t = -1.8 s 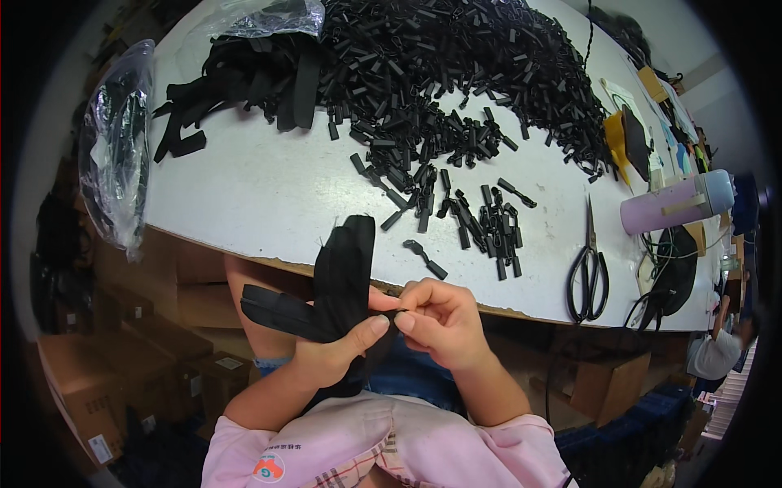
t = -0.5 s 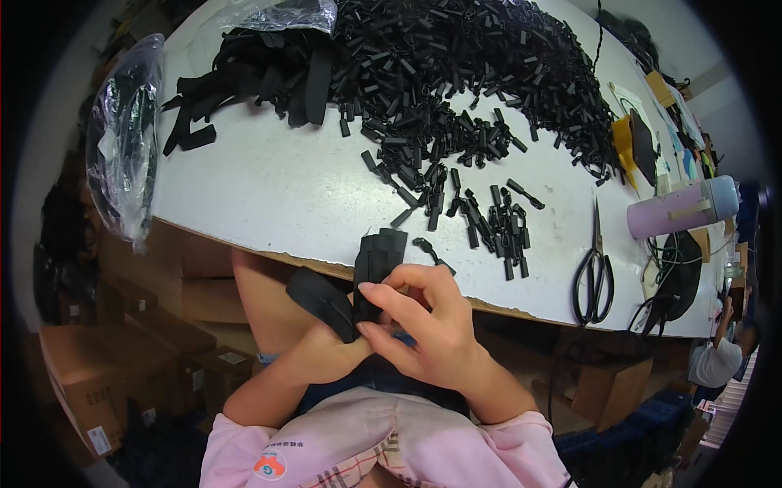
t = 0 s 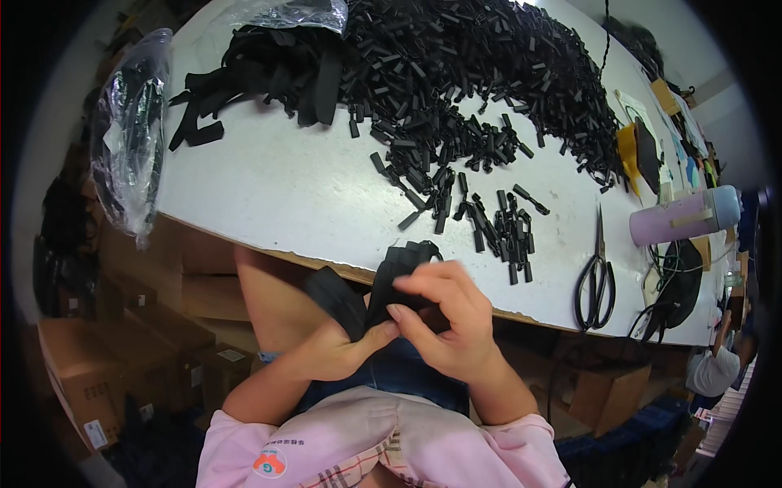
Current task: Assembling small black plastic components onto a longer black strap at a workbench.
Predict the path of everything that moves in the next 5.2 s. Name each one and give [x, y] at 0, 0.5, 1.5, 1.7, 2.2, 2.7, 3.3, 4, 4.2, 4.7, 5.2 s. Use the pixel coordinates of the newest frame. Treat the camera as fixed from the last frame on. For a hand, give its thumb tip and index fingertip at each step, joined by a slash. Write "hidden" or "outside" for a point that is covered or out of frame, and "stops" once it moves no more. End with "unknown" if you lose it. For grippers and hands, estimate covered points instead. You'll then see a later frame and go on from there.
bundle of black straps: [381, 295] [394, 343] [381, 294] [387, 295] [348, 308] [344, 272] [355, 256] [299, 263] [316, 276] [336, 280] [347, 308]
black zipper slider with pull tab: [436, 253] [436, 253] [436, 253] [436, 253] [436, 253] [436, 253] [436, 253] [436, 253] [396, 236] [400, 276] [407, 333]
left hand: [400, 330]/[407, 304] [391, 361]/[405, 338] [393, 335]/[404, 324] [403, 341]/[407, 320] [390, 324]/[389, 306] [377, 297]/[379, 292] [395, 274]/[394, 270] [353, 277]/[349, 268] [362, 293]/[359, 285] [382, 307]/[374, 295] [400, 338]/[399, 328]
right hand: [396, 313]/[406, 282] [398, 357]/[404, 350] [392, 323]/[402, 292] [398, 315]/[403, 303] [400, 324]/[399, 322] [426, 258]/[435, 246] [418, 277]/[418, 265] [418, 288]/[419, 271] [397, 289]/[396, 274] [397, 305]/[396, 293] [416, 332]/[416, 325]

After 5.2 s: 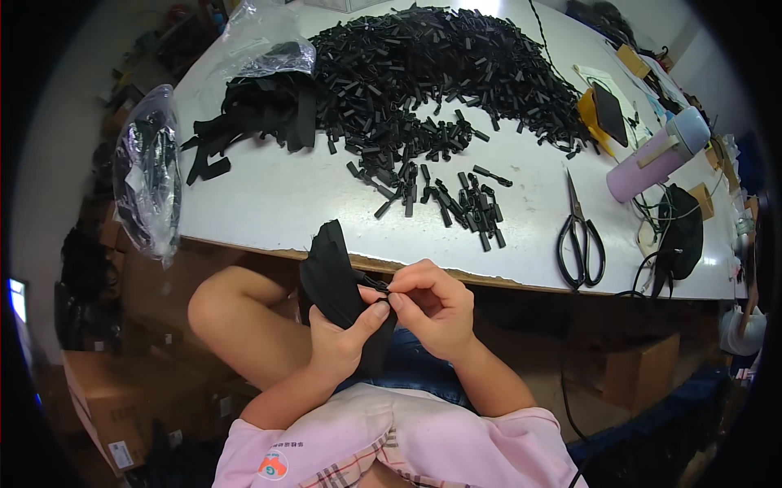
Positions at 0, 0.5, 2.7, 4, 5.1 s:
bundle of black straps: [334, 281] [321, 286] [344, 280] [262, 282] [320, 271]
left hand: [382, 304]/[381, 297] [375, 308]/[373, 296] [373, 310]/[372, 304] [312, 295]/[305, 292] [347, 298]/[351, 292]
right hand: [395, 298]/[393, 290] [388, 308]/[382, 296] [381, 303]/[380, 293] [332, 309]/[335, 299] [358, 294]/[358, 286]

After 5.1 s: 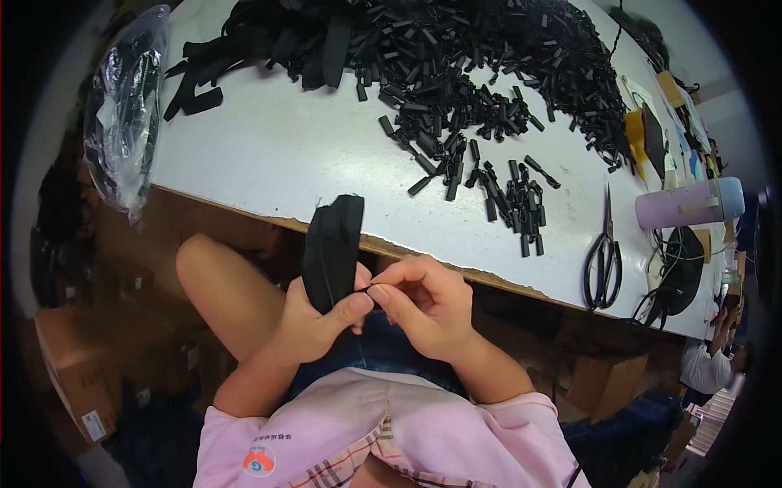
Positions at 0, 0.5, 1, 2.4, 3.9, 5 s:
bundle of black straps: [332, 256] [358, 329] [324, 247] [353, 247] [325, 254] [330, 254]
black zipper slider with pull tab: hidden hidden hidden [450, 231] [394, 265] hidden
left hand: [368, 298]/[369, 286] [389, 307]/[388, 296] [367, 273]/[370, 271] [395, 281]/[395, 272] [381, 288]/[380, 265] [381, 290]/[389, 269]
right hand: [381, 293]/[383, 284] [395, 298]/[388, 293] [450, 234]/[454, 193] [460, 263]/[460, 251] [397, 288]/[402, 275] [396, 289]/[401, 283]

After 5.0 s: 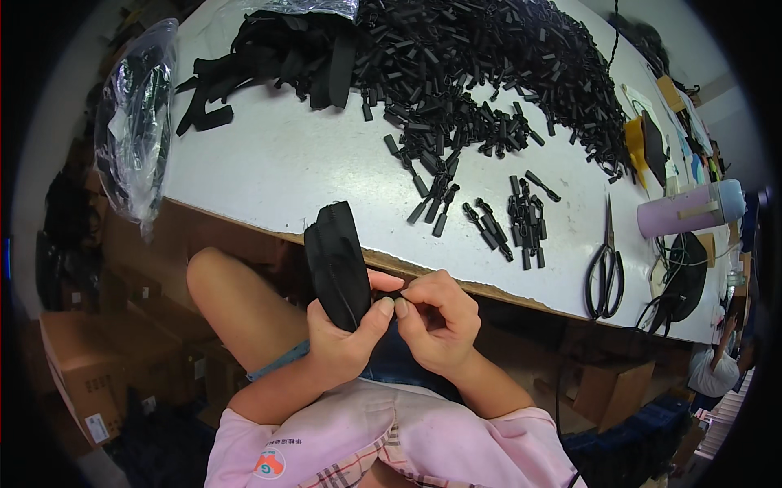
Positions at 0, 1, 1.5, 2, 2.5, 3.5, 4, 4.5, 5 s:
bundle of black straps: [338, 268] [328, 253] [337, 267] [358, 270] [332, 276] [348, 262] [329, 271] stops
black zipper slider with pull tab: [478, 224] [478, 224] [478, 224] [478, 224] [478, 224] [408, 261] [400, 286] hidden hidden
left hand: [388, 303]/[395, 283] [364, 288]/[363, 281] [380, 311]/[384, 296] [386, 315]/[392, 305] [395, 313]/[392, 299] [401, 297]/[400, 286] [390, 297]/[385, 281] [391, 309]/[394, 290] [391, 304]/[396, 288]
right hand: [402, 302]/[406, 297] [370, 332]/[373, 308] [397, 320]/[400, 302] [396, 305]/[390, 290] [402, 308]/[401, 306] [438, 281]/[430, 270] [406, 303]/[409, 287] [408, 307]/[412, 306] [405, 307]/[405, 306]

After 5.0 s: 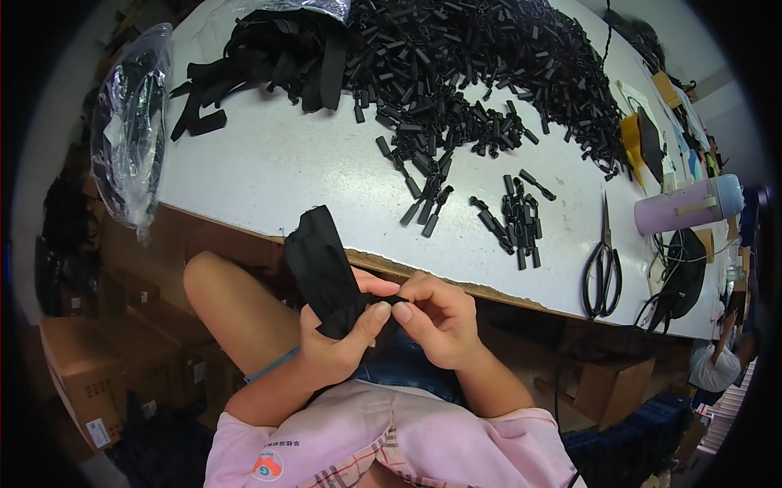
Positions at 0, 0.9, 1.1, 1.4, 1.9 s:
bundle of black straps: [324, 273] [332, 269] [326, 269] [311, 296] [332, 258]
left hand: [383, 306]/[388, 290] [382, 314]/[379, 296] [381, 322]/[377, 303] [381, 319]/[380, 310] [370, 286]/[374, 282]
right hand: [398, 310]/[399, 308] [383, 305]/[385, 291] [395, 310]/[397, 305] [392, 312]/[391, 311] [470, 212]/[476, 211]

